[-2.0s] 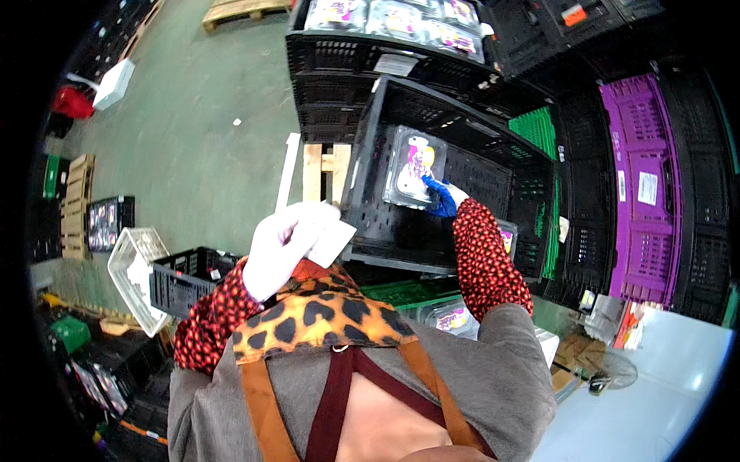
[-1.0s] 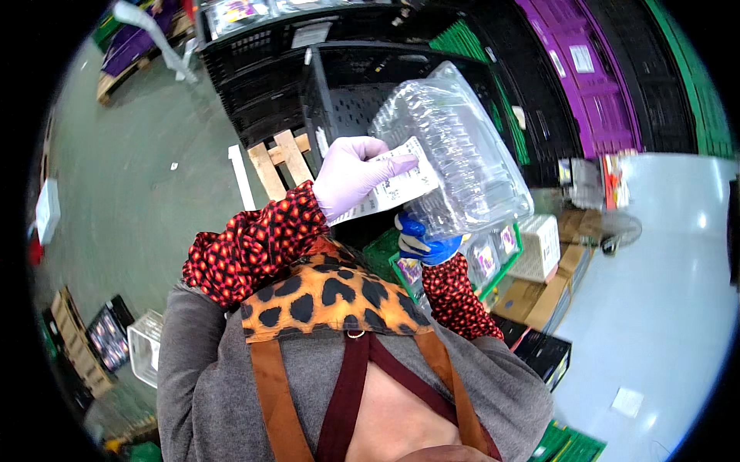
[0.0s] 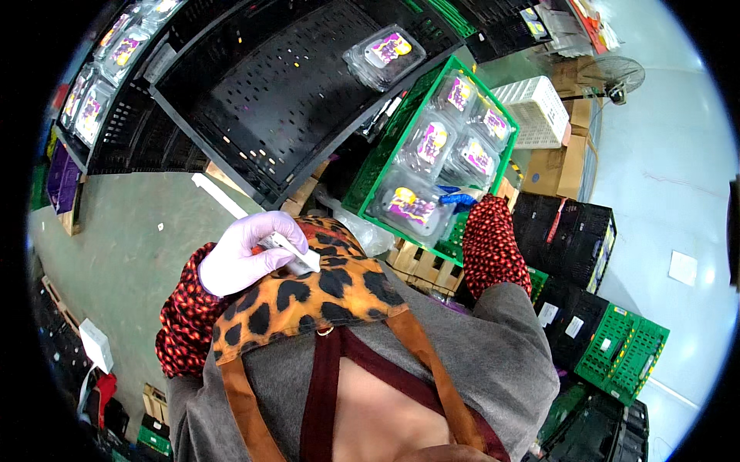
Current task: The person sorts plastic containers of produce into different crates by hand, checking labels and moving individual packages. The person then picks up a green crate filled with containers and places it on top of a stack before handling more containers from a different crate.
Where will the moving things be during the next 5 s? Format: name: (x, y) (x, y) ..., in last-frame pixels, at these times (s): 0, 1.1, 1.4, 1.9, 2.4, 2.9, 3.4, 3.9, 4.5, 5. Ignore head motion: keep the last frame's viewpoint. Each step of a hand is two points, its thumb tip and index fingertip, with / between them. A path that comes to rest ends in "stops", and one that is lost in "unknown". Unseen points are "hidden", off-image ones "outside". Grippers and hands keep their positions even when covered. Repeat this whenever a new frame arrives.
clear grape clamshell with purple label: (409, 207) (391, 185) stops
clear grape clamshell with purple label: (385, 55) (350, 38) (337, 31) (321, 14) (394, 76) (465, 164) (440, 201) (430, 210) stops
green plastic crate: (434, 156) (434, 156) (434, 156) (434, 156) (434, 156) (434, 156) (434, 156) (428, 159) (414, 154) (383, 141)
long white strip of labels: (296, 254) (245, 237) (214, 208) (199, 162) (262, 138) (296, 216) (347, 257) (402, 257) (384, 230) (342, 209)
left hand: (291, 259)/(298, 247) (233, 239)/(240, 224) (201, 214)/(210, 209) (181, 159)/(196, 153) (251, 124)/(258, 122) (309, 180)/(300, 202) (379, 237)/(376, 249) (403, 229)/(405, 232) (383, 216)/(377, 225) (339, 201)/(336, 209)
right hand: (445, 197)/(436, 191) (354, 41)/(378, 41) (345, 37)/(336, 46) (354, 28)/(301, 60) (375, 121)/(329, 122) (482, 210)/(455, 190) (462, 219)/(459, 225) (475, 91)/(474, 90) (484, 105)/(490, 111) (518, 160)/(521, 167)

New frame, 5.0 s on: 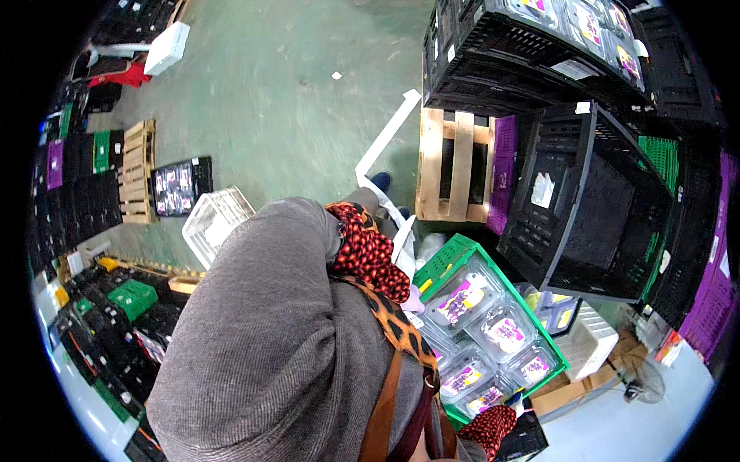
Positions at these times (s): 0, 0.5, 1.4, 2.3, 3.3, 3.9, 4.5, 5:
green plastic crate: (486, 335) (544, 374) (263, 119) (194, 12) (60, 155) hidden hidden (46, 166)
long white strip of labels: (412, 318) (405, 310) (272, 127) (147, 83) (42, 220) hidden hidden hidden
left hand: (418, 316)/(409, 308) (414, 304)/(399, 297) (307, 143)/(308, 152) (142, 76)/(149, 77) unknown
right hand: (517, 391)/(513, 395) (510, 374)/(509, 380) (438, 50)/(456, 58) outside unknown

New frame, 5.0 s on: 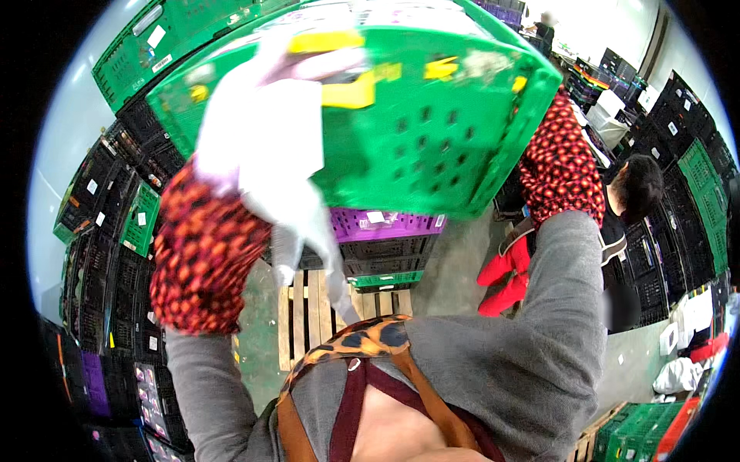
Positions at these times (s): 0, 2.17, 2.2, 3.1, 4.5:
green plastic crate: (364, 110) (385, 73) (402, 67) (382, 68) (373, 94)
long white strip of labels: (283, 144) (198, 169) (197, 175) (236, 172) (244, 202)
right hand: (490, 22)/(495, 11) outside outside outside outside

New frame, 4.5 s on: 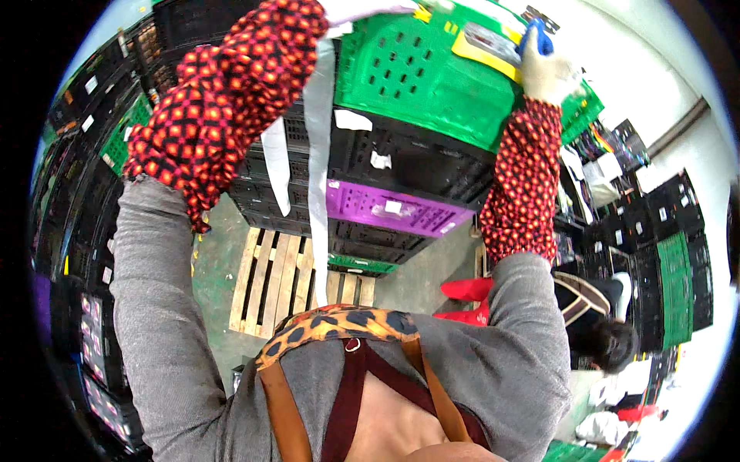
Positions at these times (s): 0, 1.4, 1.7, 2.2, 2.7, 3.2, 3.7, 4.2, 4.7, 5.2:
long white strip of labels: (318, 104) (228, 325) outside outside hidden hidden hidden hidden hidden hidden
left hand: (421, 8)/outside (209, 342)/(204, 338) outside unknown
right hand: (533, 28)/(541, 41) (214, 323)/(208, 327) (220, 379)/(221, 384) (183, 406)/(188, 406) unknown

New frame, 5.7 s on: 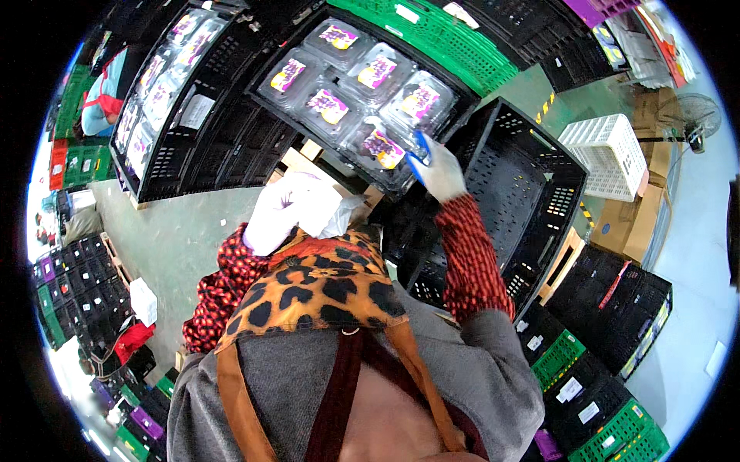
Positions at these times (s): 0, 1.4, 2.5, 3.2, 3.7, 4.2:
long white strip of labels: (324, 209) (287, 199) (369, 238) (309, 199) (284, 182) (282, 187)
clear grape clamshell with purple label: (419, 104) (399, 126) (488, 206) (528, 176) stops
clear grape clamshell with purple label: hidden hidden (406, 107) (406, 107) (416, 104) (380, 117)
left hand: (314, 202)/(321, 187) (274, 202)/(282, 195) (389, 217)/(371, 226) (299, 197)/(304, 182) (276, 179)/(278, 168) (271, 190)/(274, 179)
right hand: (412, 157)/(422, 134) (421, 132)/(433, 99) (468, 251)/(445, 219) (528, 177)/(529, 177) (414, 113)/(446, 126) (441, 123)/(413, 124)

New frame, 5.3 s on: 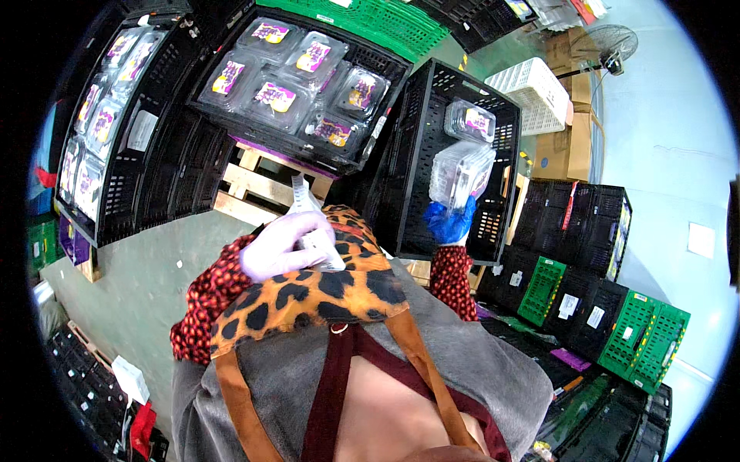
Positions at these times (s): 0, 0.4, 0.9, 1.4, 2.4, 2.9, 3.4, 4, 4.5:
long white strip of labels: (319, 245) (312, 243) (258, 209) (242, 225) (335, 149) (332, 245) (321, 227) (273, 199) (239, 229)
clear grape clamshell with purple label: (461, 173) (470, 159) (468, 154) (468, 154) (468, 154) (468, 154) (468, 154) (468, 154) hidden
clear grape clamshell with purple label: (312, 58) (312, 58) (312, 58) (308, 51) (361, 110) (462, 160) (442, 107) (417, 92) (417, 92)
left hand: (324, 257)/(325, 237) (307, 248)/(317, 231) (238, 217)/(236, 207) (223, 236)/(229, 229) (332, 133)/(327, 146) (337, 243)/(337, 237) (314, 224)/(320, 218) (277, 207)/(283, 202) (227, 227)/(229, 222)
right hand: (472, 198)/(455, 182) (465, 170)/(462, 165) (318, 98)/(331, 103) (316, 65)/(337, 69) (387, 156)/(359, 150) (487, 183)/(466, 165) (450, 133)/(455, 123) (301, 102)/(308, 77) (316, 85)/(315, 95)

